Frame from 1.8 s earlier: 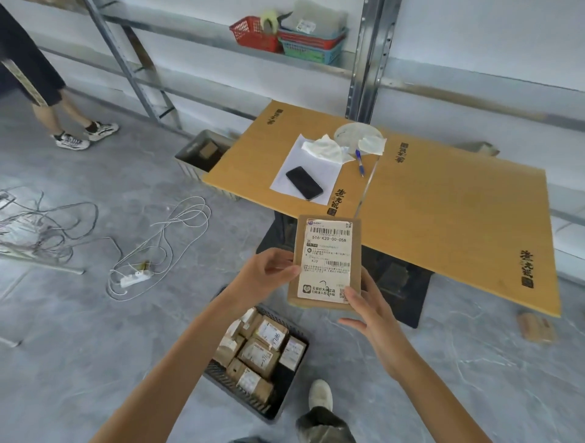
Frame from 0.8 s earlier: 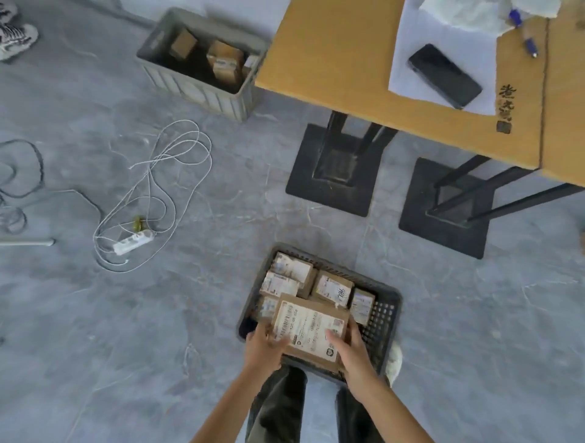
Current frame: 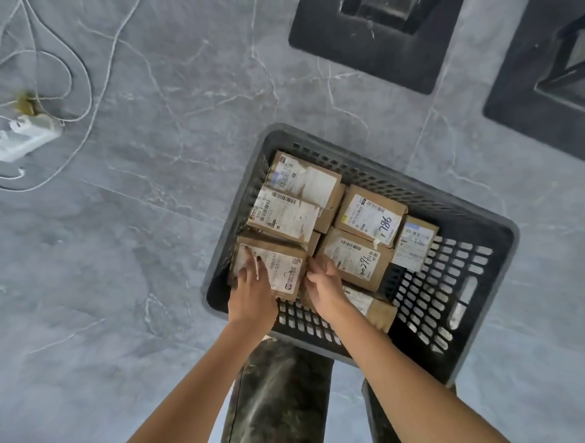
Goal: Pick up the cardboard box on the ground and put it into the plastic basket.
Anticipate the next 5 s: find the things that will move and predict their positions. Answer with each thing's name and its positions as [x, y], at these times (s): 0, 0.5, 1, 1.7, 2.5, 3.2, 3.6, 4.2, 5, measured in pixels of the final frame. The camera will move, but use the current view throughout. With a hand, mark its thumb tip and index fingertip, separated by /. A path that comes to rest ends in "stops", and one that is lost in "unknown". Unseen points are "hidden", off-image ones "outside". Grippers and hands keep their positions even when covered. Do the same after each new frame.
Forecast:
flat cardboard box with large white label: [269, 268] [287, 286] stops
left hand: [266, 291]/[260, 252] [325, 241]/[335, 216] unknown
right hand: [307, 282]/[314, 257] [441, 250]/[407, 233] unknown

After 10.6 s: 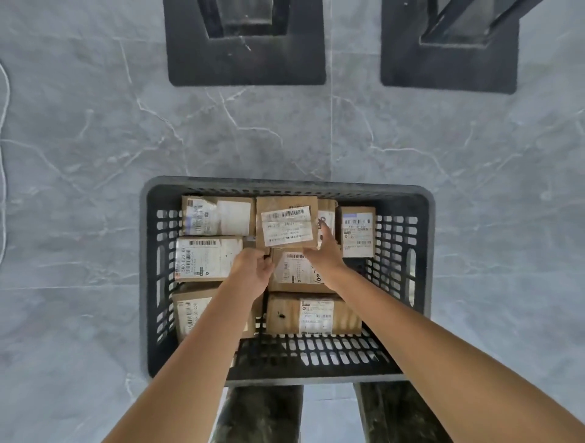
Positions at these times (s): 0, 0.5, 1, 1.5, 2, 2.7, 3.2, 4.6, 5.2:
right hand: [304, 249]/[321, 220] outside unknown

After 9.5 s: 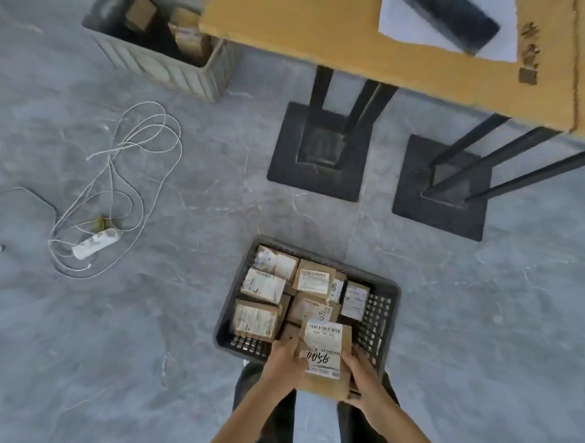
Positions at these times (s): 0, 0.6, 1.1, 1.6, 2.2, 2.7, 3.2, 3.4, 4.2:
small cardboard box marked 9500: [324, 357] [299, 307] [300, 310] [300, 310] hidden hidden hidden hidden hidden
left hand: [303, 354]/[304, 333] [296, 326]/[290, 299] [288, 292]/[293, 284] outside unknown
right hand: [338, 347]/[342, 340] [307, 315]/[319, 302] [321, 301]/[321, 293] outside unknown

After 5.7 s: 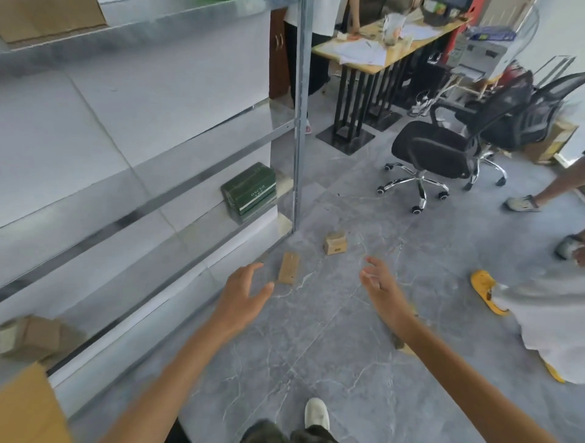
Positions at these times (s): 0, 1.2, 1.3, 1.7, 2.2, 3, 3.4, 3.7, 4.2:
long taped cardboard box with white label: [289, 268] [289, 265] [291, 266] [306, 249] [315, 156] [230, 247] [208, 410] outside hidden
left hand: [271, 281]/[263, 261] [287, 271]/[281, 268] [289, 272]/[285, 270] [300, 249]/[295, 251] [314, 159]/[306, 162] [188, 304]/[165, 252] outside outside unknown
right hand: [360, 270]/[362, 257] [294, 271]/[296, 270] [294, 274]/[295, 273] [311, 257]/[313, 254] [315, 193]/[322, 154] [293, 200]/[259, 214] [264, 363]/[247, 334] outside unknown

